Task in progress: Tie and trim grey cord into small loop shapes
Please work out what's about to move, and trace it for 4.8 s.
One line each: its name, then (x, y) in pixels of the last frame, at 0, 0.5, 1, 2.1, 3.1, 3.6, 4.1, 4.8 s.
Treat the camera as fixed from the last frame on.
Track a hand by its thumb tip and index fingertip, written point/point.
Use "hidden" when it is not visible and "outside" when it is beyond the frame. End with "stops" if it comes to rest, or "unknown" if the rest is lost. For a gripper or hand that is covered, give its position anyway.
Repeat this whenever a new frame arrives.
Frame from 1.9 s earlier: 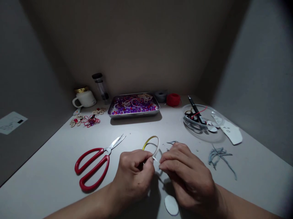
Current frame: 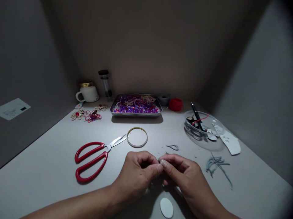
short grey cord: (160, 162) (159, 169) (159, 164) (160, 172) (161, 171) (162, 174) (161, 174) (161, 168)
left hand: (162, 166)/(158, 172) (162, 163)/(157, 172) (159, 164)/(156, 172) (161, 164)/(157, 177) (158, 169)/(162, 183) (157, 176)/(163, 184) (160, 170)/(161, 177) (162, 166)/(160, 172)
right hand: (159, 161)/(158, 163) (158, 163)/(156, 164) (161, 166)/(159, 170) (169, 172)/(160, 167) (167, 169)/(164, 171) (165, 171)/(164, 174) (165, 172)/(162, 174) (163, 169)/(161, 169)

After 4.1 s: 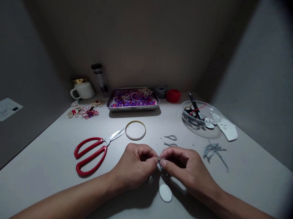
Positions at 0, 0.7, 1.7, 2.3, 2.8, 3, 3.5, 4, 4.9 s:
red-handled scissors: (98, 150) (98, 150) (98, 150) (98, 150) (97, 144) (98, 142) (97, 171) (153, 178) (152, 178)
short grey cord: (159, 162) (159, 157) (157, 169) (162, 160) (166, 157) (165, 156) (165, 157) hidden hidden
left hand: (157, 159)/(159, 166) (159, 156)/(158, 161) (154, 165)/(156, 171) (130, 144)/(132, 138) (92, 147)/(97, 138) (92, 148)/(98, 138) (112, 178)/(116, 152) (141, 192)/(150, 153) (145, 192)/(150, 154)
right hand: (162, 161)/(160, 163) (161, 158)/(159, 158) (160, 164)/(157, 168) (163, 154)/(163, 158) (166, 151)/(167, 156) (165, 151)/(165, 156) (167, 152)/(166, 155) (167, 150)/(165, 153) (166, 156)/(163, 160)

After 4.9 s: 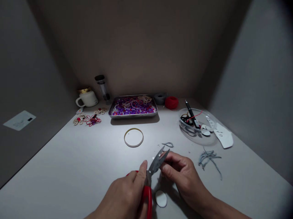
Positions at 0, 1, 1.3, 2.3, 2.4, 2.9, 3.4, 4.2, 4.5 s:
red-handled scissors: (147, 184) (102, 155) (91, 150) (87, 156) stops
short grey cord: hidden (156, 166) (157, 167) (152, 181) (152, 186) (154, 185) (153, 173) (153, 168) (153, 168)
small white tape strip: (154, 158) (156, 157) (156, 159) (147, 174) (147, 178) (153, 177) (153, 166) (152, 166) hidden
left hand: (142, 197)/(147, 161) (109, 155)/(108, 151) (94, 148)/(92, 145) (148, 177)/(146, 183) (146, 182)/(146, 186) (150, 178)/(148, 182) (151, 166)/(151, 172) stops
right hand: (159, 164)/(157, 167) (158, 159)/(158, 162) (158, 160)/(158, 164) (153, 169)/(151, 164) (152, 168)/(150, 166) (154, 179)/(155, 180) (152, 166)/(155, 171) (151, 167)/(152, 169) (152, 166)/(151, 168)

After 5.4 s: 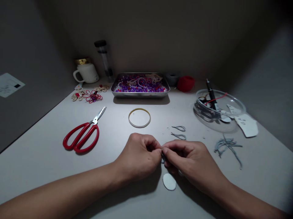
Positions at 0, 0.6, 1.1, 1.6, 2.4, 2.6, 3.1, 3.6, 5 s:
short grey cord: (163, 157) (162, 156) (162, 157) (163, 157) (163, 158) (163, 158) (163, 157) (161, 149) (154, 127)
small white tape strip: hidden hidden hidden hidden (163, 152) (163, 150) (162, 150) (167, 146) (170, 181)
left hand: (159, 150)/(162, 156) (158, 150)/(161, 156) (159, 150)/(161, 155) (160, 150)/(162, 156) (159, 150)/(162, 156) (158, 150)/(160, 155) (159, 149)/(160, 155) (155, 146)/(156, 148) (151, 132)/(154, 127)
right hand: (162, 149)/(157, 152) (162, 149)/(158, 152) (163, 151)/(163, 156) (165, 152)/(163, 158) (165, 152)/(165, 157) (167, 152)/(167, 156) (164, 150)/(163, 152) (169, 148)/(172, 150) (189, 168)/(206, 178)

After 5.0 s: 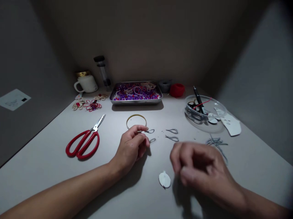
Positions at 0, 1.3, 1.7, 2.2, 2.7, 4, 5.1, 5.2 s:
short grey cord: (149, 131) (161, 144) (161, 144) (160, 149) (159, 143) (160, 147) stops
left hand: (146, 135)/(149, 131) (154, 144)/(154, 144) (157, 145)/(157, 146) (159, 148)/(156, 153) (160, 146)/(161, 149) (165, 154)/(162, 148) (160, 150)/(161, 153) (160, 150)/(162, 153)
right hand: (175, 162)/(189, 170) (162, 145)/(165, 147) (163, 146)/(164, 148) (162, 148)/(159, 145) (159, 146)/(159, 148) (160, 145)/(161, 147) (160, 147)/(161, 150) (161, 147)/(162, 150)

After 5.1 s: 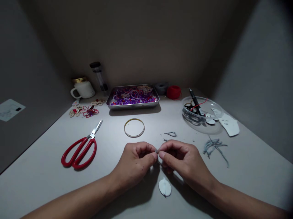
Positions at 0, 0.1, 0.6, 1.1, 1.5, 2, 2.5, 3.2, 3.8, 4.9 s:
short grey cord: (157, 152) (158, 152) (159, 157) (159, 164) (156, 156) (155, 150) (158, 155) (158, 157) (166, 155) (161, 149)
left hand: (158, 156)/(159, 159) (158, 156)/(160, 159) (158, 154)/(158, 161) (154, 156)/(154, 165) (151, 149)/(151, 158) (156, 150)/(159, 161) (156, 157)/(159, 167) (156, 156)/(156, 166) (153, 150)/(154, 162) (155, 148)/(155, 157)
right hand: (158, 153)/(159, 155) (159, 153)/(160, 156) (160, 153)/(161, 156) (161, 158)/(158, 159) (170, 160)/(164, 150) (155, 154)/(157, 152) (157, 156)/(160, 156) (158, 158)/(159, 157) (159, 157)/(158, 159) (161, 150)/(161, 151)

